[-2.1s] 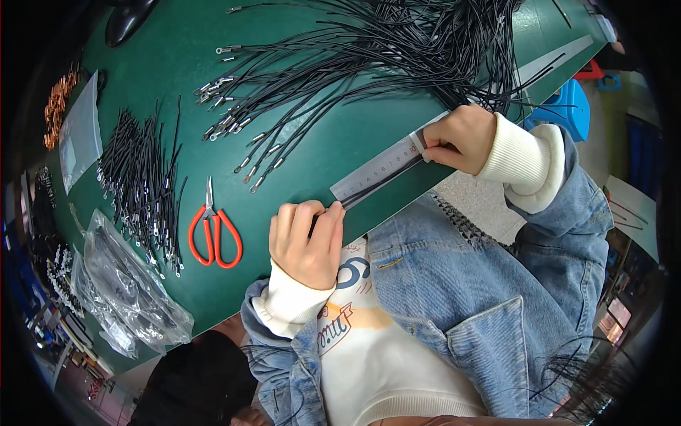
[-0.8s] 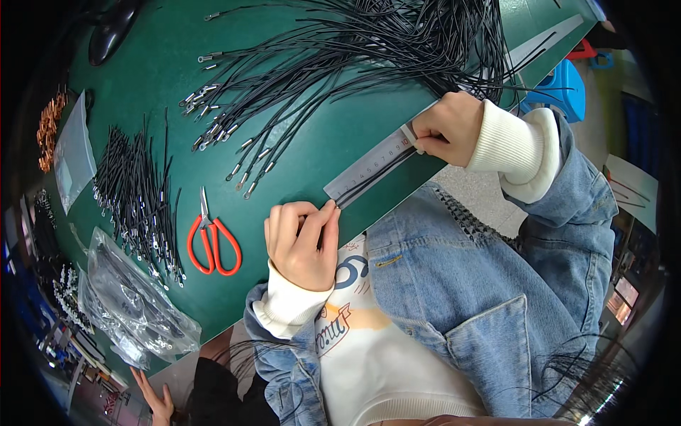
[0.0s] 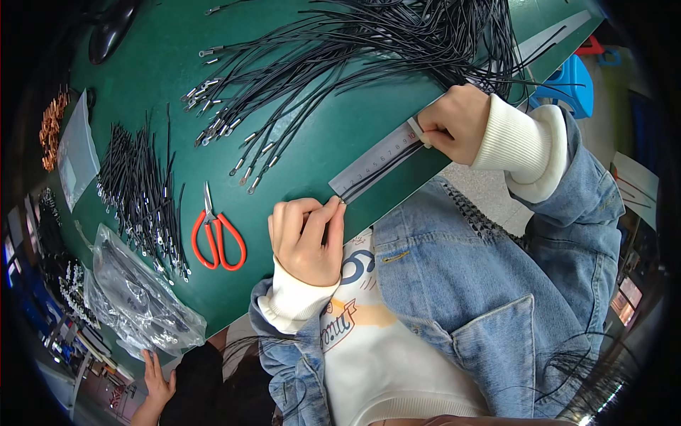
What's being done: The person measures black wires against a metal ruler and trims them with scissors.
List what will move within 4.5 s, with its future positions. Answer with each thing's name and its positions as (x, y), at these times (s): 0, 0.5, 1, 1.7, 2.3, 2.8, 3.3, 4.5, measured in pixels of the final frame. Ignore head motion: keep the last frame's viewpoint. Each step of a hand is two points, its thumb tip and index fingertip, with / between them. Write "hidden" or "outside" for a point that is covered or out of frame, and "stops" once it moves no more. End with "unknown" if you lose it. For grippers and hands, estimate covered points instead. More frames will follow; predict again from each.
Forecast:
red-handled scissors: (215, 229) (215, 229) (215, 229) (217, 222) (326, 260) (385, 192) (390, 189) (313, 147)
pair of black wires with ring terminals: (381, 173) (382, 170) (380, 172) (387, 163) (310, 139) (310, 147) (312, 148) (233, 184)
left hand: (335, 212)/(333, 204) (337, 210)/(333, 203) (338, 211)/(334, 203) (234, 238)/(220, 230) (332, 262)/(332, 233) (384, 207)/(376, 177) (390, 201)/(379, 175) (295, 152)/(294, 147)
right hand: (431, 135)/(437, 135) (431, 135)/(438, 136) (429, 136)/(443, 135) (434, 126)/(446, 127) (383, 123)/(389, 128) (389, 134)/(390, 137) (392, 139)/(396, 136) (407, 152)/(410, 144)

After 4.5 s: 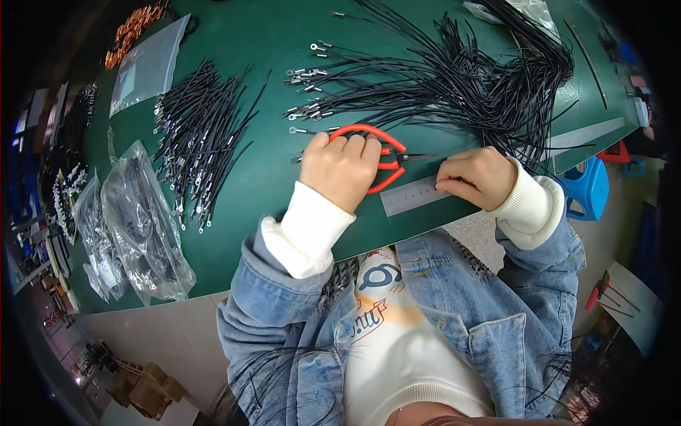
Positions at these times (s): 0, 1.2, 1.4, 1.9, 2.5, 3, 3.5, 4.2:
red-handled scissors: (381, 157) (261, 200) stops
pair of black wires with ring terminals: hidden (365, 142) (363, 136) (404, 193) (406, 204) (404, 206) (407, 206) (411, 207)
left hand: (362, 156)/(364, 152) (296, 213)/(283, 196) (316, 214)/(304, 192) (344, 230)/(351, 214) (371, 220)/(379, 209) stops
right hand: (443, 187)/(446, 184) (408, 126)/(403, 117) (411, 123)/(403, 117) (428, 189)/(421, 182) (427, 201)/(427, 197) (430, 197)/(432, 192) (431, 204)/(442, 197) (446, 201)/(448, 197)

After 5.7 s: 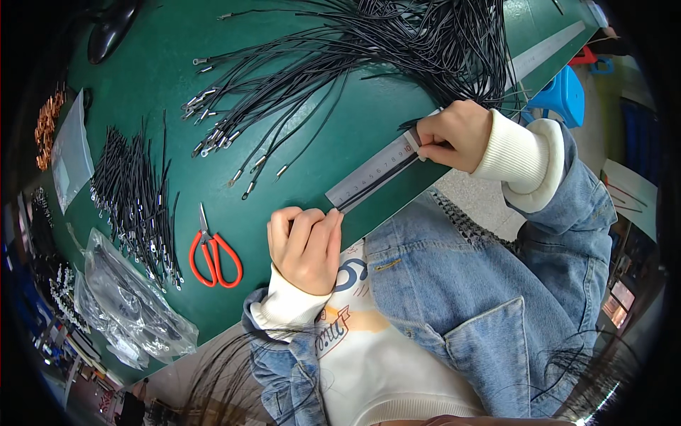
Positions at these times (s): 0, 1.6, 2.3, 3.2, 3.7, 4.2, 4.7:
red-handled scissors: (211, 248) (211, 248) (211, 248) (283, 278) (354, 223) stops
pair of black wires with ring terminals: (378, 183) (376, 181) (375, 183) (258, 195) (258, 194) (260, 199) (259, 209)
left hand: (332, 221)/(333, 214) (336, 219)/(333, 213) (333, 218)/(331, 214) (298, 274)/(290, 255) (351, 232)/(343, 203) (353, 230)/(343, 204) (354, 223)/(347, 206)
right hand: (424, 153)/(435, 147) (420, 147)/(425, 144) (428, 153)/(431, 155) (347, 160)/(350, 161) (349, 170)/(349, 168) stops

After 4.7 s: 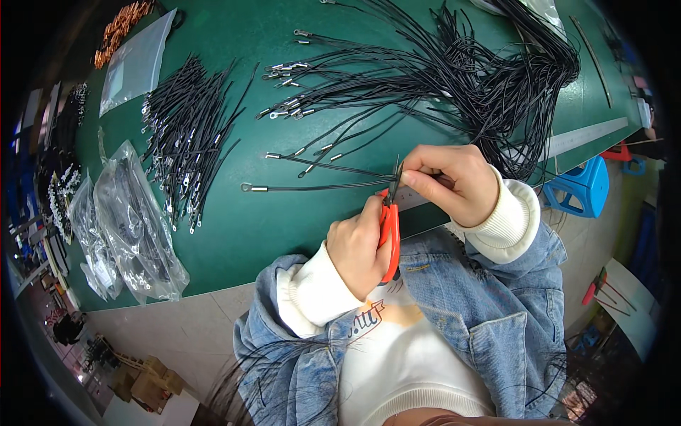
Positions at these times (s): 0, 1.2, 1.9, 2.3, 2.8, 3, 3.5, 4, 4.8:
red-handled scissors: (389, 222) (275, 209) (294, 171) (225, 162) (219, 200) (212, 187) (226, 196) (223, 201) (223, 201)
pair of black wires with ring terminals: (325, 177) (281, 189) (316, 172) (234, 142) (224, 167) hidden hidden hidden hidden
small bunch of black wires with ring terminals: hidden hidden hidden hidden hidden hidden (341, 139) (339, 136) (398, 157)
left hand: (386, 225)/(385, 208) (277, 213)/(280, 196) (285, 185)/(277, 177) (230, 169)/(219, 165) (220, 197)/(211, 187) (219, 189)/(209, 176) (233, 207)/(216, 197) (315, 196)/(298, 164) (382, 178)/(365, 187)
right hand: (406, 179)/(405, 177) (421, 181)/(421, 179) (426, 91)/(427, 95) (429, 129)/(430, 132) (432, 153)/(433, 149) (406, 161)/(413, 161) (370, 132)/(370, 121) (368, 139)/(369, 127) (404, 146)/(411, 138)

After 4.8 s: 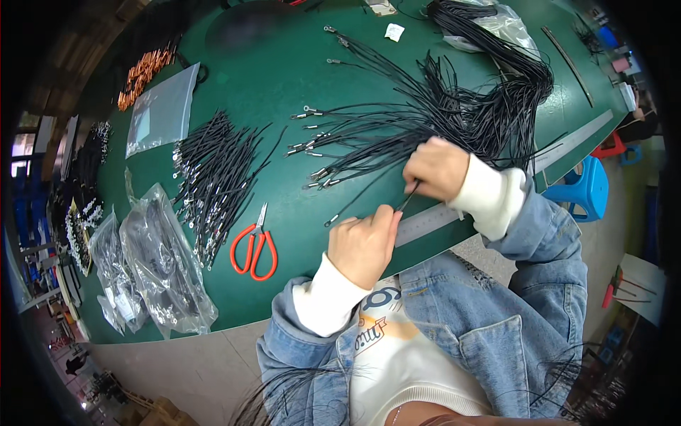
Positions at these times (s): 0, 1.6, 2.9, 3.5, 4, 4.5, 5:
small bunch of black wires with ring terminals: (408, 198) (407, 228) (404, 240) stops
left hand: (395, 217)/(382, 226) (373, 242)/(374, 234) (388, 252)/(392, 242) (383, 255)/(386, 245) (385, 257)/(389, 245) (379, 262)/(384, 252) (383, 256)/(389, 243)
right hand: (412, 188)/(417, 180) (428, 224)/(429, 220) (417, 237)/(420, 233) (416, 236)/(424, 233) stops

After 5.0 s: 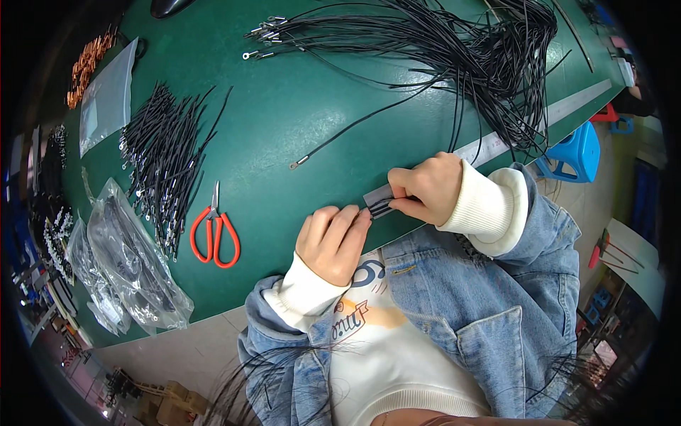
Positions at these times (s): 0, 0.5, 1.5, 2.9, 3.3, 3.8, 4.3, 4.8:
small bunch of black wires with ring terminals: (381, 208) (383, 206) (410, 195) stops
right hand: (399, 199)/(409, 193) (400, 201)/(410, 191) (456, 183)/(466, 188) (453, 177)/(461, 176) (455, 177)/(465, 180) stops

